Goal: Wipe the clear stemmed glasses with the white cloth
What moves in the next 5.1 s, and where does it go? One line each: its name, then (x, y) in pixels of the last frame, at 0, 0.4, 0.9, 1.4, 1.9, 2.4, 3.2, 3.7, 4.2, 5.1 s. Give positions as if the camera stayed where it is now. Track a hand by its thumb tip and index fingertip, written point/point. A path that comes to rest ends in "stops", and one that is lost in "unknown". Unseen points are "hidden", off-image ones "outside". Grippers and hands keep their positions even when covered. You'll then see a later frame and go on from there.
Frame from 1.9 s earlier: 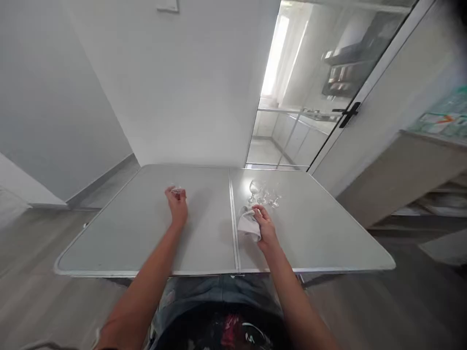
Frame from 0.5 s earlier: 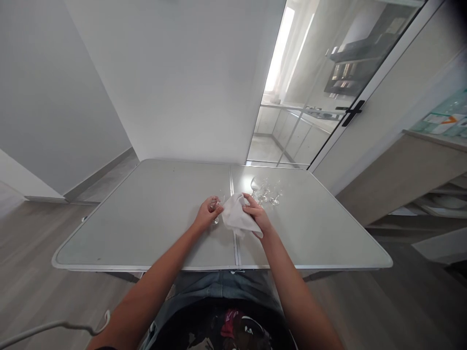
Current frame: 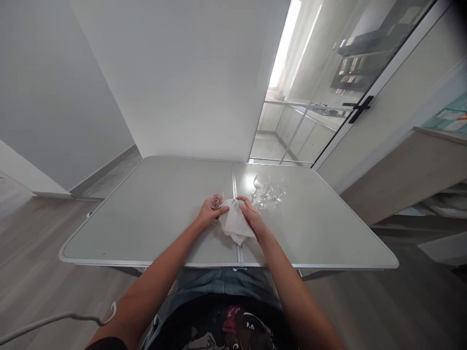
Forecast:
clear stemmed glass: (217, 203) (211, 199) (211, 200) (221, 200) (231, 209) (231, 208) (237, 211) (233, 209) stops
white cloth: (236, 222) (229, 214) (237, 212) (259, 203) (237, 207) (236, 208) (243, 208) (241, 206) (237, 210) (240, 207)
left hand: (229, 207)/(220, 206) (223, 201)/(216, 202) (222, 202)/(214, 202) (229, 210)/(223, 198) (230, 218)/(227, 206) (231, 219)/(225, 203) stops
right hand: (240, 209)/(237, 198) (236, 223)/(230, 204) (258, 203)/(248, 203) (266, 199)/(263, 196) (238, 209)/(236, 203) (244, 220)/(240, 218) (247, 213)/(244, 210) (244, 213)/(239, 206) (242, 216)/(238, 209) (245, 213)/(241, 205)

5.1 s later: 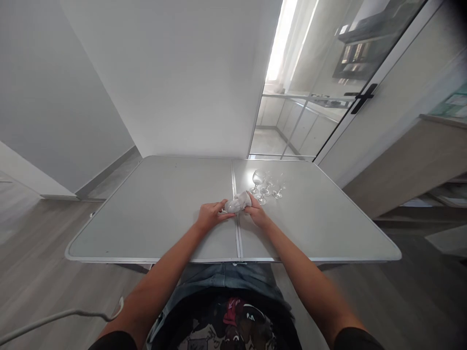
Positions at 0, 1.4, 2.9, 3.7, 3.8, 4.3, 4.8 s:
clear stemmed glass: (231, 206) (233, 205) (233, 206) (225, 194) (225, 195) (222, 194) hidden
white cloth: (239, 203) (238, 204) (240, 203) (234, 193) (232, 191) (231, 191) (233, 186)
left hand: (233, 214)/(227, 202) (232, 214)/(227, 203) (232, 214)/(227, 203) (222, 200)/(222, 206) (223, 200)/(221, 208) (223, 197)/(222, 207) (222, 205)/(222, 212)
right hand: (244, 209)/(240, 201) (240, 210)/(237, 206) (243, 209)/(242, 207) (237, 195)/(229, 194) (239, 193)/(230, 192) (237, 191)/(225, 194) (218, 201)/(213, 201)

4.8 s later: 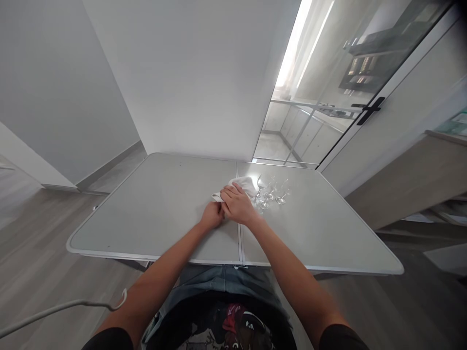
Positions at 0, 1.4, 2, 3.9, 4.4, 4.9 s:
clear stemmed glass: hidden hidden (234, 199) (220, 199) stops
white cloth: (239, 189) (222, 189) (236, 187) (230, 211) stops
left hand: (226, 207)/(226, 213) (224, 202)/(224, 203) (229, 207)/(225, 214) (216, 193)/(222, 191) (224, 200)/(223, 189) (221, 199)/(221, 186)
right hand: (224, 203)/(218, 202) (221, 201)/(215, 201) (236, 179)/(229, 185) (226, 208)/(223, 204) (228, 208)/(224, 210) (225, 208)/(224, 210)

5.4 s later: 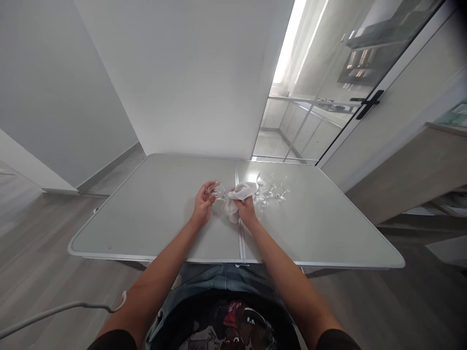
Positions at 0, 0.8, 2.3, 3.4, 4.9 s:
white cloth: (236, 200) (244, 196) (231, 203) (230, 212) (239, 192)
left hand: (216, 195)/(214, 182) (215, 194)/(215, 183) (214, 195)/(212, 182) (217, 197)/(216, 183) (206, 191)/(203, 183)
right hand: (233, 196)/(234, 191) (237, 195)/(241, 192) (227, 201)/(230, 200) (226, 203)/(230, 208) (250, 186)/(243, 188)

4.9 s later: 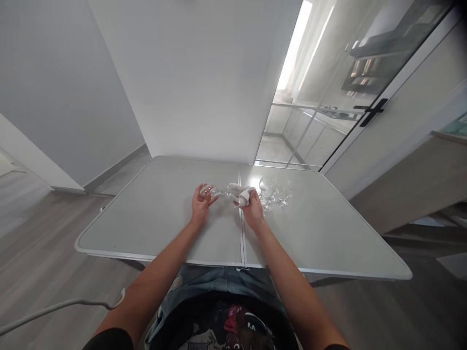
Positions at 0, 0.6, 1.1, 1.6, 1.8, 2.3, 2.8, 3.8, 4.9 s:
clear stemmed glass: (215, 193) (220, 197) (218, 195) (217, 194) (217, 194) (218, 196) (214, 194) (215, 193) (235, 204)
white cloth: (242, 195) (236, 200) (233, 200) (234, 200) (236, 198) (233, 201) (230, 203) (232, 203) (240, 216)
left hand: (210, 193)/(207, 185) (221, 200)/(214, 188) (219, 199)/(212, 187) (218, 198)/(210, 186) (219, 198)/(210, 186) (220, 199)/(211, 186) (217, 198)/(208, 185) (218, 198)/(209, 185) (221, 199)/(223, 191)
right hand: (252, 189)/(246, 191) (243, 195)/(242, 194) (240, 195)/(236, 195) (240, 194)/(237, 198) (242, 194)/(238, 196) (239, 195)/(235, 196) (237, 196)/(233, 197) (237, 197)/(235, 199) (238, 211)/(236, 214)

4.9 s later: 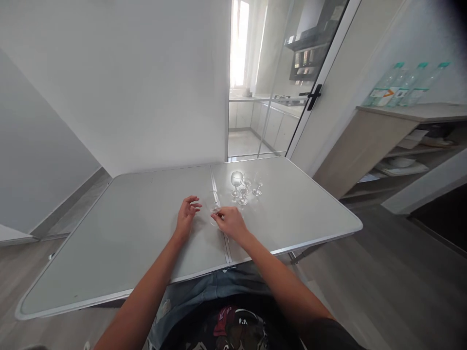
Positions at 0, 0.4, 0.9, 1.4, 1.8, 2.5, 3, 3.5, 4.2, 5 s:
clear stemmed glass: (209, 208) (252, 200) (252, 196) stops
white cloth: (217, 219) (264, 215) (259, 219) (254, 222) (215, 220) (211, 230) (212, 231) (208, 216) (209, 213) (212, 216)
left hand: (193, 207)/(196, 198) (198, 204)/(202, 205) (199, 206)/(202, 211) (205, 209)/(205, 214) (214, 220)/(214, 209) (214, 225)/(214, 216) (215, 225)/(214, 217) (203, 208)/(205, 216) (206, 212)/(207, 205) (199, 209)/(207, 206)
right hand: (214, 215)/(213, 217) (258, 202)/(257, 205) (254, 197)/(254, 198) (253, 202)/(254, 203) (210, 203)/(212, 205) (205, 213)/(207, 216) (205, 213)/(207, 217) (205, 214)/(207, 198) (215, 203)/(211, 198) (212, 201)/(211, 207)

